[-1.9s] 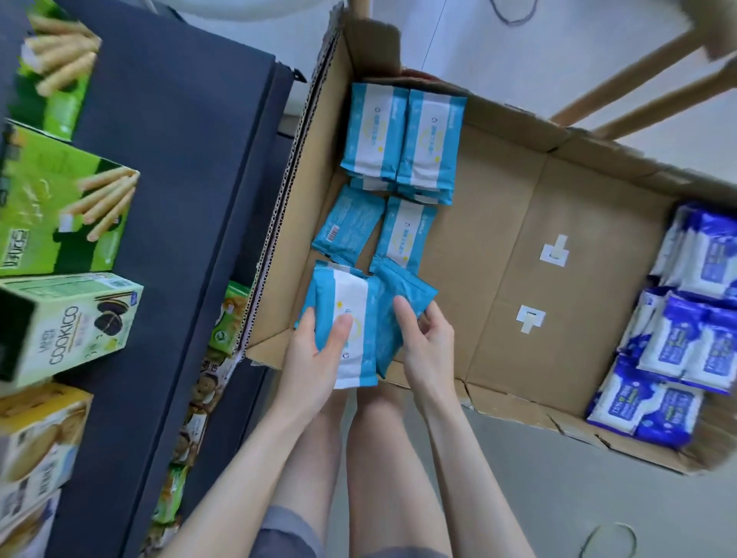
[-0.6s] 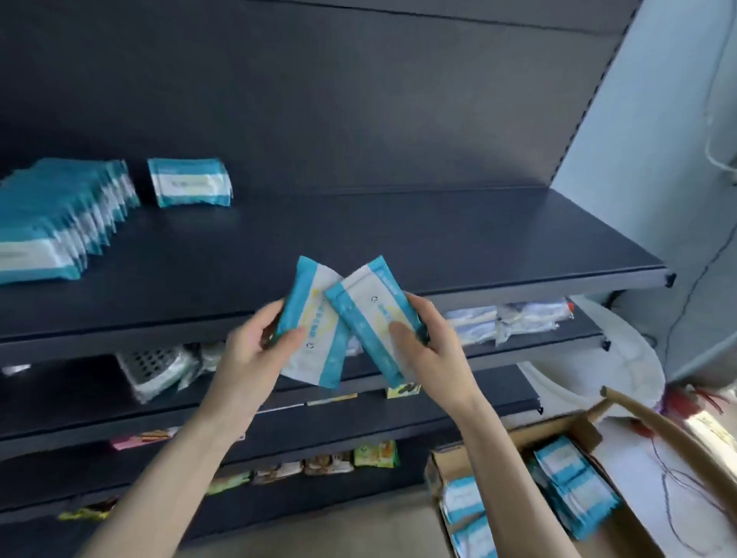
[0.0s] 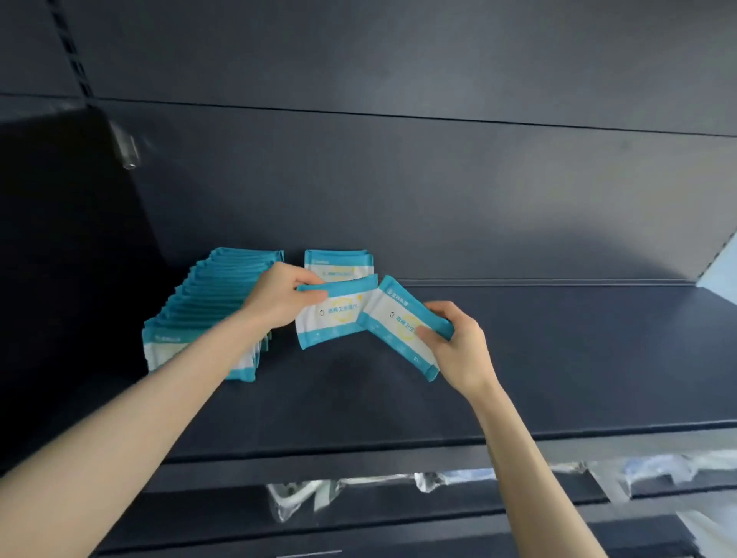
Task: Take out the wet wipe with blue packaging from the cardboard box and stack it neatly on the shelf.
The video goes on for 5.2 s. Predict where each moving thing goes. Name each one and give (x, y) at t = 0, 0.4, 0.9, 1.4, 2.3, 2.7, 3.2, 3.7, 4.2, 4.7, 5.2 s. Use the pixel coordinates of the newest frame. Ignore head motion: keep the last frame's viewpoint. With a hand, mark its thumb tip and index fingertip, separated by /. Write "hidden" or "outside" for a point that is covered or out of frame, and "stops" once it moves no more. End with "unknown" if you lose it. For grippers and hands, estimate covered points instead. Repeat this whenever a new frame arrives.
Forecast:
teal wet wipe pack: (335, 311) (329, 284) (325, 281) hidden hidden hidden hidden hidden hidden hidden hidden
teal wet wipe pack: (405, 326) (383, 294) (341, 289) (336, 285) (334, 282) stops
left hand: (326, 291)/(326, 280) (326, 270)/(330, 265) (328, 285)/(332, 263) (323, 276)/(330, 261) (321, 271)/(319, 249) (328, 260)/(326, 243) (461, 314)/(461, 290) outside outside outside outside
right hand: (421, 325)/(419, 307) (392, 286)/(396, 276) (346, 282)/(356, 269) (344, 282)/(359, 257) (347, 285)/(357, 251) (354, 274)/(365, 245) (499, 333)/(508, 316) outside outside outside outside

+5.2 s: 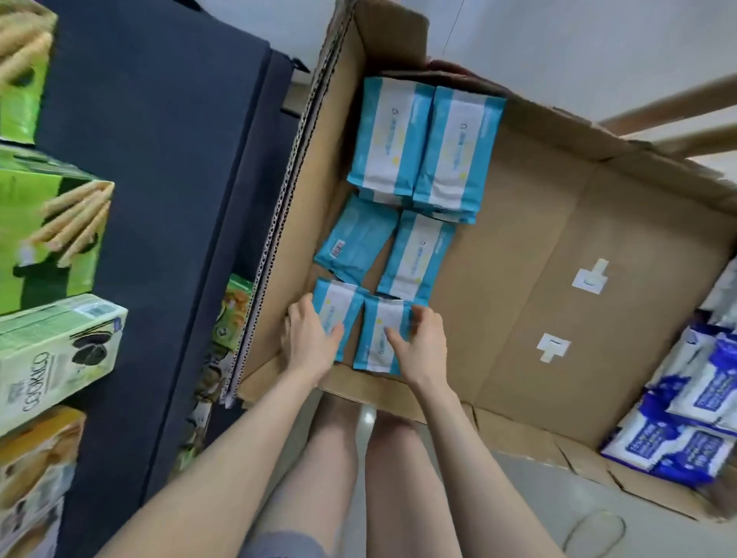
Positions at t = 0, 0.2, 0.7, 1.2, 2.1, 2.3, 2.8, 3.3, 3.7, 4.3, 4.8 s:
teal wet wipe pack: (334, 315) (340, 321) (344, 326) (341, 454) hidden hidden hidden hidden hidden hidden hidden
teal wet wipe pack: (383, 335) (383, 334) (392, 340) (459, 465) hidden hidden hidden hidden hidden hidden hidden
left hand: (337, 324)/(308, 296) (342, 323)/(314, 302) (344, 321)/(332, 326) (338, 518)/(317, 492) unknown
right hand: (388, 326)/(409, 307) (381, 325)/(413, 308) (397, 329)/(414, 331) (497, 480)/(501, 487) unknown

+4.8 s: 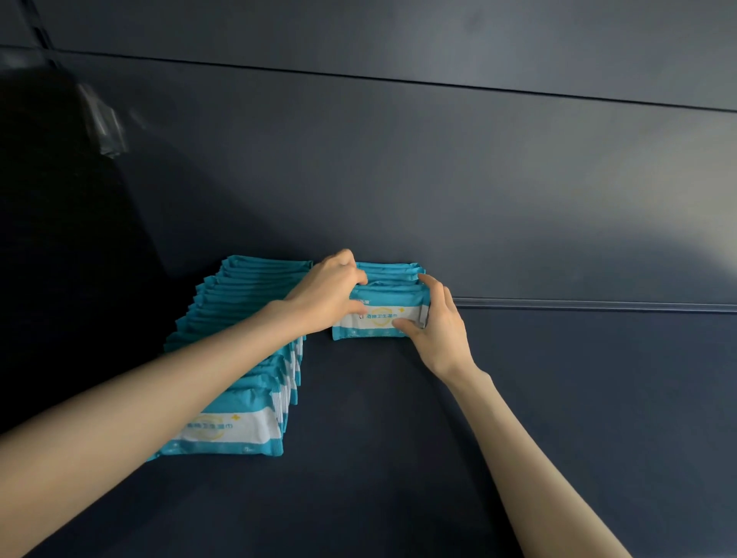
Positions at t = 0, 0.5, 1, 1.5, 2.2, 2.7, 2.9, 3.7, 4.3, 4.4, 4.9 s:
left hand: (370, 304)/(365, 273) (367, 296)/(364, 256) (394, 287)/(393, 263) outside/(681, 536) outside outside outside outside outside outside outside
right hand: (396, 315)/(419, 273) (395, 311)/(410, 265) (427, 297)/(441, 266) outside outside outside outside outside outside outside outside

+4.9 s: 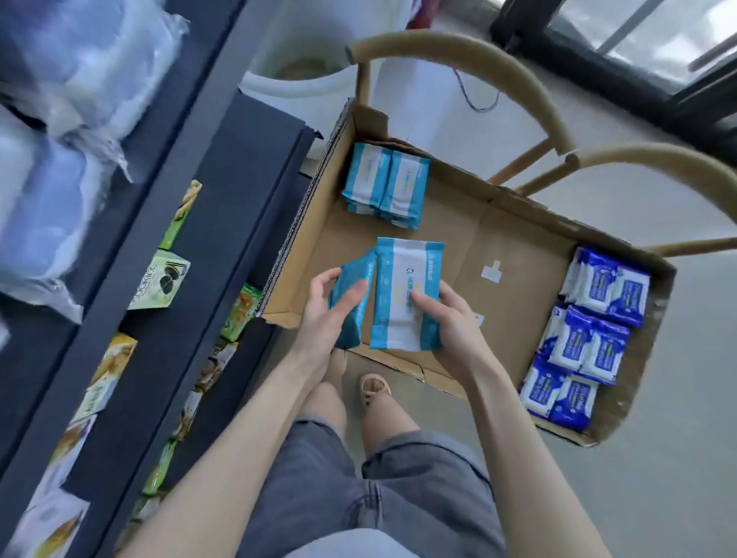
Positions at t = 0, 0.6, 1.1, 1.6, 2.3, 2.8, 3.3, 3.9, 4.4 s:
teal wet wipe pack: (352, 299) (237, 556) hidden hidden hidden hidden hidden hidden hidden
teal wet wipe pack: (407, 295) (311, 479) hidden hidden hidden hidden hidden hidden hidden
left hand: (370, 282)/(349, 269) (226, 554)/(247, 496) unknown
right hand: (410, 291)/(402, 280) (312, 478)/(295, 457) unknown

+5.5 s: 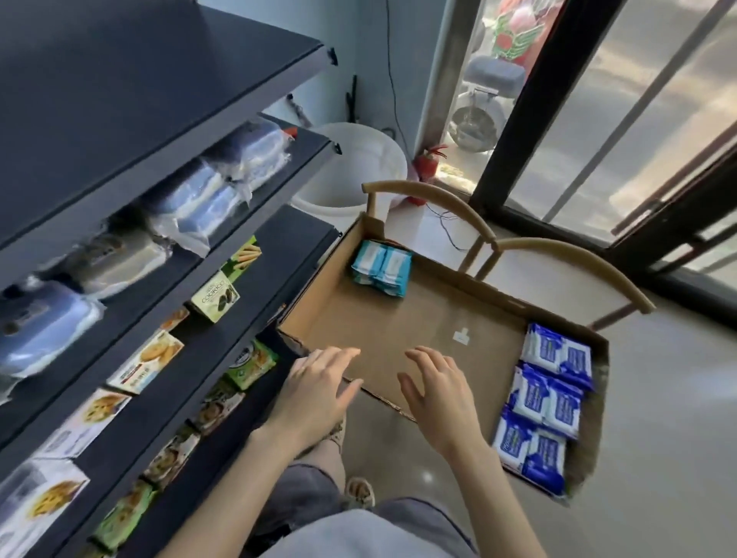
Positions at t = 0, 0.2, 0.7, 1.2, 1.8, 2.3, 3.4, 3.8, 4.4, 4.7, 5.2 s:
teal wet wipe pack: (368, 258) (368, 258) (368, 258) (370, 252) (368, 274) (363, 262) (184, 320) outside outside outside outside
teal wet wipe pack: (394, 267) (394, 267) (394, 267) (396, 260) (396, 282) (399, 265) (245, 270) outside outside outside outside
left hand: (362, 369)/(361, 336) (364, 307)/(363, 283) (364, 230)/(365, 223) (367, 241)/(357, 232) (373, 260)/(361, 255) (364, 246)/(357, 237) (144, 334)/(136, 326) outside outside outside outside
right hand: (399, 376)/(403, 352) (403, 321)/(407, 301) (395, 240)/(401, 235) (394, 246)/(403, 245) (388, 268)/(404, 268) (398, 250)/(409, 248) (253, 273)/(252, 265) outside outside outside outside

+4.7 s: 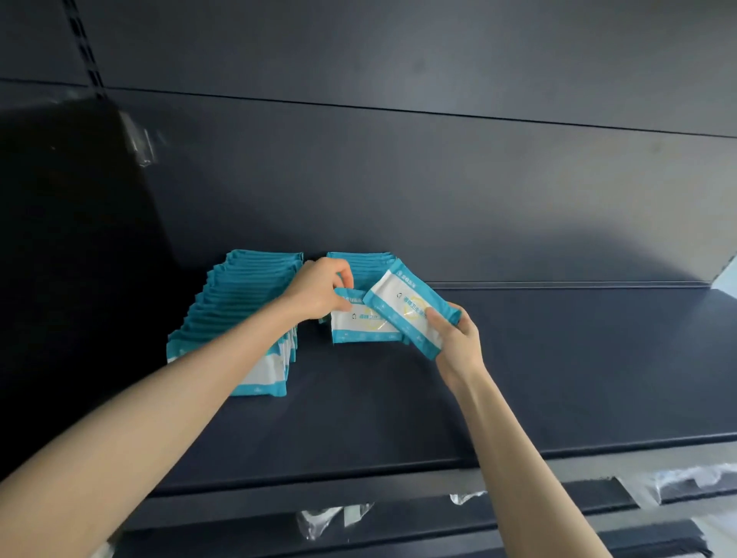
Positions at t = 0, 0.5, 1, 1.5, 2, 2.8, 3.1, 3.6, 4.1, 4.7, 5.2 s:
teal wet wipe pack: (365, 316) (336, 310) hidden hidden hidden hidden hidden hidden hidden hidden hidden
teal wet wipe pack: (411, 308) (382, 311) (361, 310) (358, 309) (358, 311) (432, 363) hidden hidden hidden hidden hidden
left hand: (352, 307)/(348, 288) (331, 314)/(341, 287) (345, 306)/(341, 287) (347, 298)/(349, 261) (349, 298)/(348, 264) outside/(660, 554) outside outside outside outside outside
right hand: (426, 305)/(429, 306) (392, 306)/(398, 297) (370, 309)/(393, 278) (374, 311)/(383, 269) (377, 307)/(387, 268) outside outside outside outside outside outside

